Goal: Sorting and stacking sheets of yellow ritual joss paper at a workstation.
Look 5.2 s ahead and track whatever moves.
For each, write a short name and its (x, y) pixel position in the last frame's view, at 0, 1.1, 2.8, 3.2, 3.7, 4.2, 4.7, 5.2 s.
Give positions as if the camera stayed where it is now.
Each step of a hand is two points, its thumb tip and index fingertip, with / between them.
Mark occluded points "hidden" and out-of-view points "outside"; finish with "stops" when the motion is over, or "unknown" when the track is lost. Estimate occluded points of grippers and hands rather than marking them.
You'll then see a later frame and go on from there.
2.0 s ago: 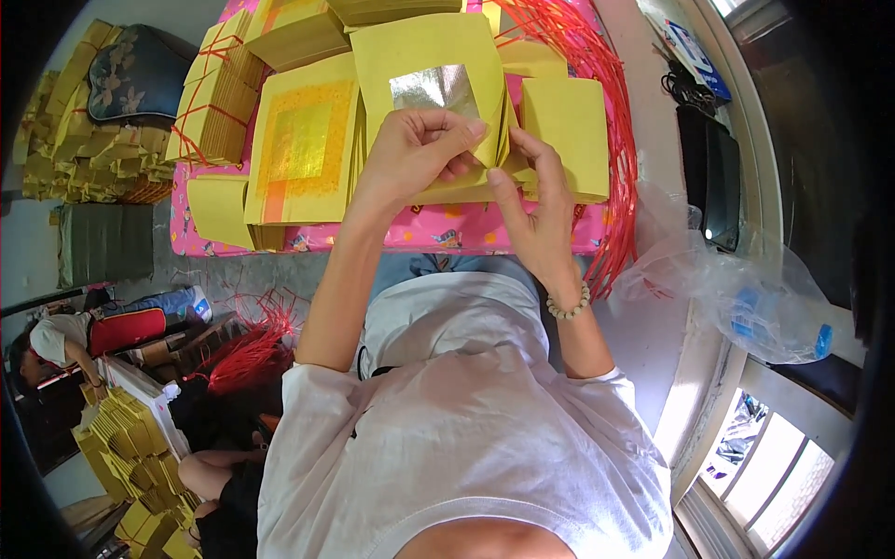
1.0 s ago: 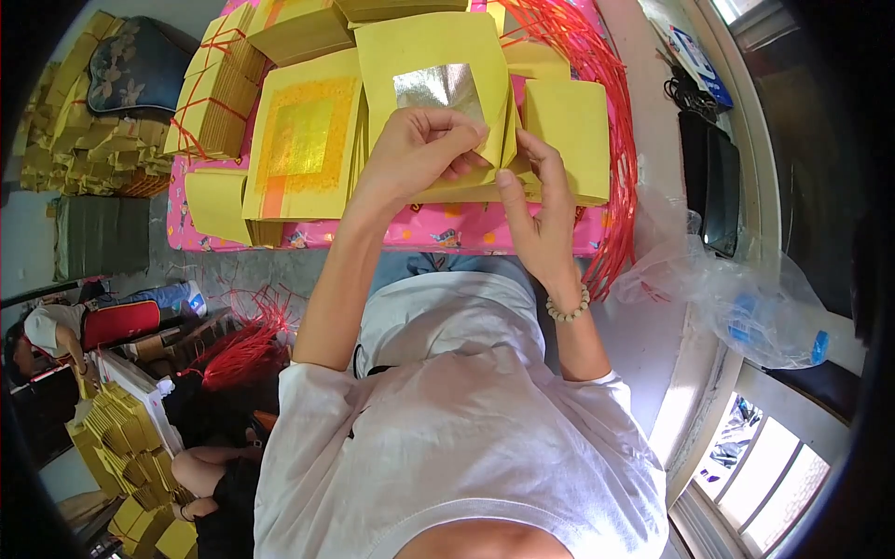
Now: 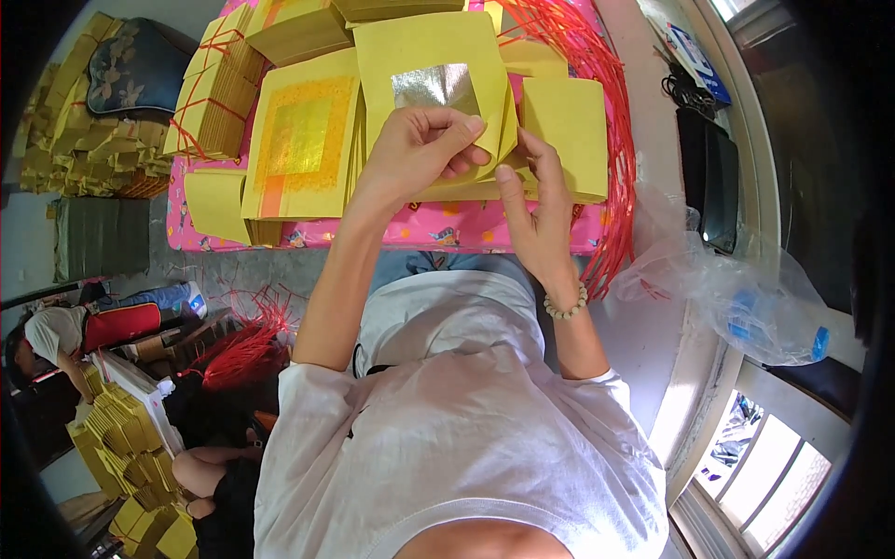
batch of yellow joss paper with silver foil: (432, 85) (437, 84) (412, 65) (419, 77) (438, 80) (486, 101) (495, 97) (448, 83)
left hand: (483, 122)/(485, 139) (492, 155)/(480, 135) (328, 81)/(326, 54) (381, 105)/(347, 67) (416, 101)/(390, 48) (387, 101)/(381, 51) (396, 98)/(397, 62) (393, 100)/(356, 72)
right hand: (505, 169)/(522, 136) (521, 171)/(521, 154) (522, 37)/outside (515, 36)/(522, 5) (521, 41)/outside (638, 118)/(566, 72) (662, 122)/(600, 79) (569, 143)/(530, 93)

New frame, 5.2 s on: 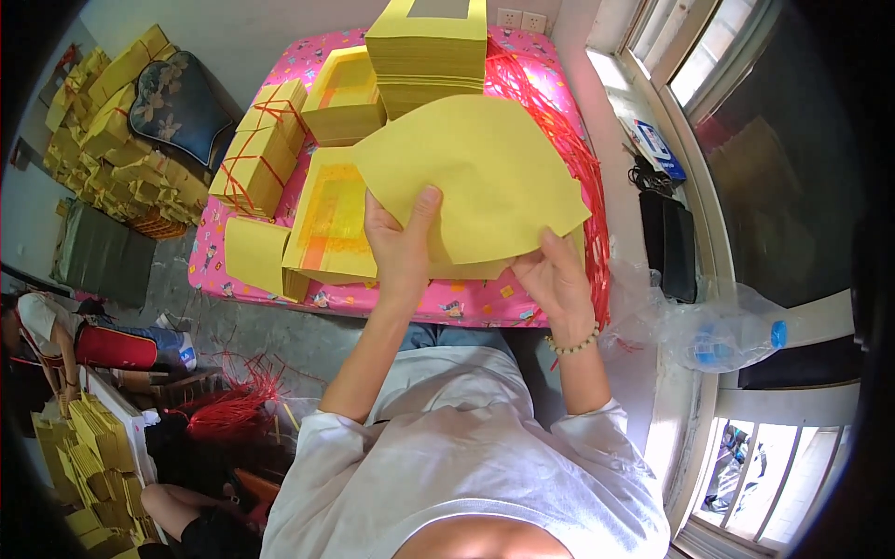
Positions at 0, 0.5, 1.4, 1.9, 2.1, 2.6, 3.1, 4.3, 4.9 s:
batch of yellow joss paper with silver foil: (473, 179) (470, 188) (475, 207) (451, 196) (440, 196) (446, 170) (491, 165) (470, 149) (470, 155)
left hand: (437, 187)/(409, 162) (439, 201)/(416, 169) (443, 213)/(442, 174) (413, 204)/(415, 165) (398, 207)/(418, 161) (429, 185)/(417, 153) (481, 174)/(439, 128) (455, 161)/(449, 134) (454, 167)/(449, 139)
right hand: (552, 220)/(526, 188) (533, 208)/(502, 196) (520, 244)/(480, 248) (527, 238)/(479, 239) (521, 255)/(467, 257) (509, 242)/(518, 215) (501, 194)/(506, 159) (475, 166)/(480, 133) (484, 143)/(508, 98)

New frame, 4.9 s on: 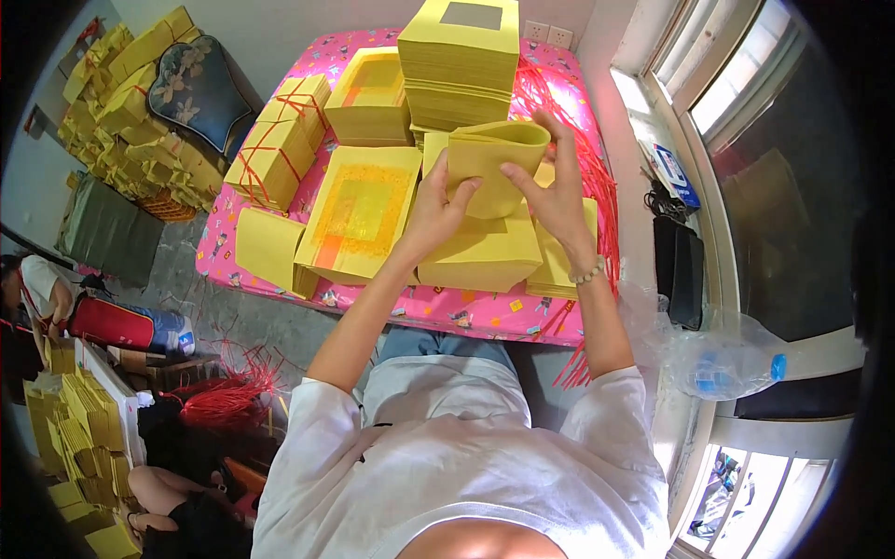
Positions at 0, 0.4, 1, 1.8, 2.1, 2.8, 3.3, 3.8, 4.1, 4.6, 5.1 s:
batch of yellow joss paper with silver foil: (494, 168) (481, 177) (495, 166) (513, 175) (514, 176) (521, 185) (531, 197) (530, 208) (527, 223) (527, 232) (531, 221)
left hand: (477, 179)/(474, 150) (477, 182)/(471, 157) (478, 177)/(473, 154) (508, 167)/(506, 146) (515, 174)/(514, 151) (519, 183)/(511, 153) (527, 195)/(518, 157) (520, 199)/(511, 167) (520, 213)/(512, 176) (524, 215)/(520, 182) (528, 200)/(528, 180)
right hand: (510, 158)/(537, 115) (489, 157)/(480, 122) (507, 175)/(519, 134) (531, 157)/(520, 146) (535, 160)/(521, 149) (537, 177)/(530, 157) (543, 194)/(542, 167) (557, 194)/(548, 174) (570, 189)/(554, 175) (565, 213)/(547, 219) (557, 215)/(541, 224)

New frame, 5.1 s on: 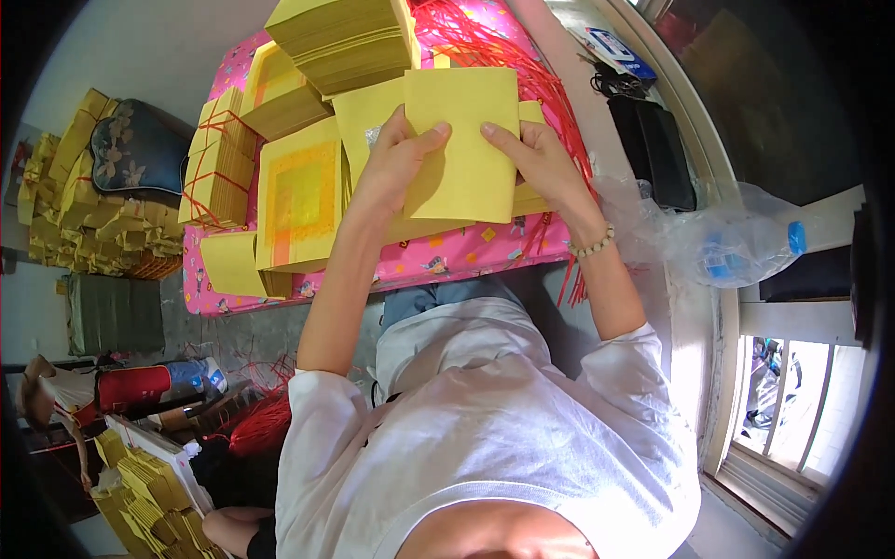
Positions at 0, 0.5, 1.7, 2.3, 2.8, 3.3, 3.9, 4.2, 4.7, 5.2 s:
batch of yellow joss paper with silver foil: (461, 144) (464, 133) (522, 133) (516, 142) (517, 149) (517, 154) (516, 145) stops
left hand: (448, 124)/(446, 104) (452, 115)/(444, 95) (516, 107)/(505, 84) (543, 201)/(551, 149) (534, 214)/(547, 172) (542, 225)/(549, 177) (546, 215)/(547, 169) (543, 234)/(552, 190) (449, 199)/(439, 176) (445, 188)/(439, 185)
right hand: (485, 128)/(475, 143) (490, 145)/(483, 158) (562, 91)/(548, 97) (530, 113)/(533, 119) (533, 117)/(541, 124) (532, 130)/(542, 114) (535, 112)/(541, 100) (533, 104)/(537, 88) (484, 191)/(477, 169) (474, 166)/(477, 161)

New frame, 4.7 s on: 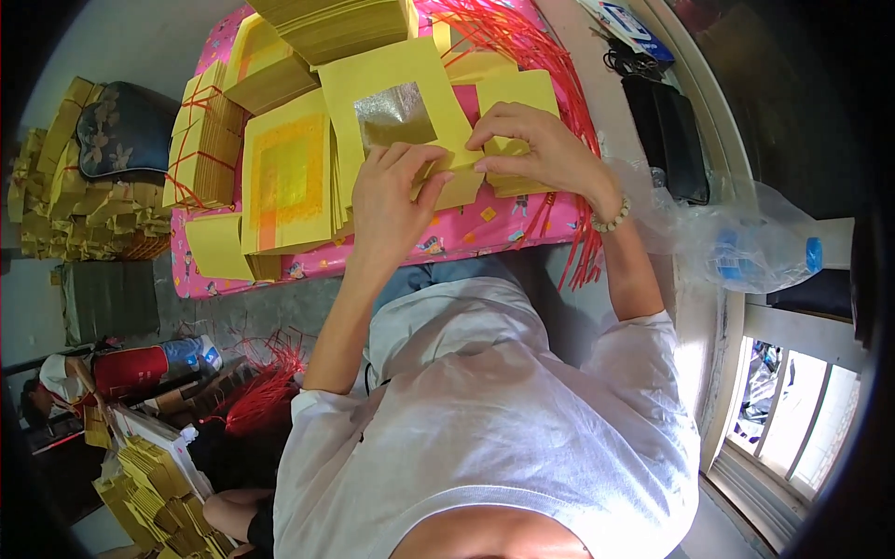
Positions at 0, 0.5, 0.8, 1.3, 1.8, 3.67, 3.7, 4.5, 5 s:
right hand: (485, 169)/(478, 145) (475, 143)/(479, 137) (476, 143)/(479, 135) (479, 142)/(474, 132) (432, 171)/(436, 139) (457, 153)/(453, 117) (457, 152)/(453, 117) (463, 147)/(453, 119) (464, 147)/(453, 118)

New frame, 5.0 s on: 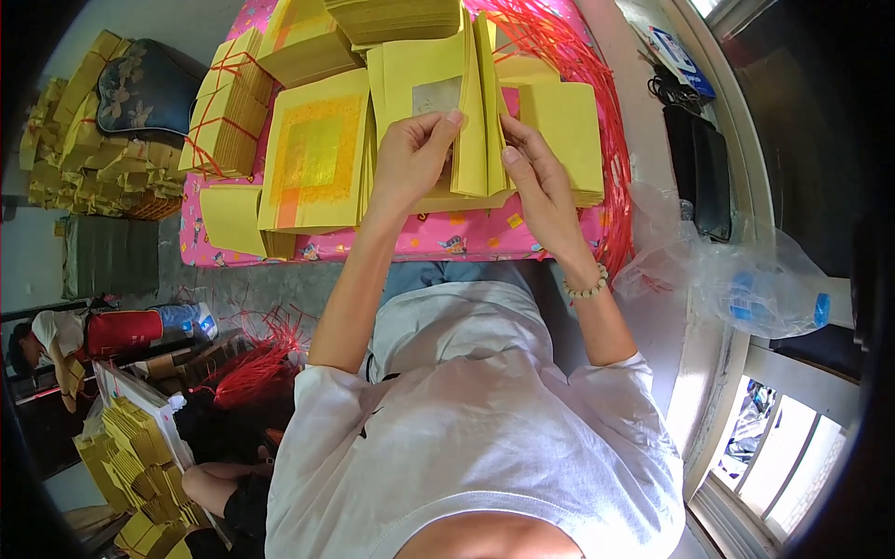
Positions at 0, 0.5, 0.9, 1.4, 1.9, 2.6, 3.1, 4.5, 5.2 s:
batch of yellow joss paper with silver foil: (441, 110) (442, 109) (443, 109) (442, 110) (445, 105) (438, 137) (458, 127) (444, 65) (442, 65)
left hand: (456, 114)/(470, 132) (457, 112)/(469, 136) (458, 108)/(472, 132) (454, 112)/(468, 138) (520, 196)/(488, 128) (371, 95)/(393, 80) (374, 82)/(418, 48) (437, 81)/(425, 47) (447, 80)/(432, 48)

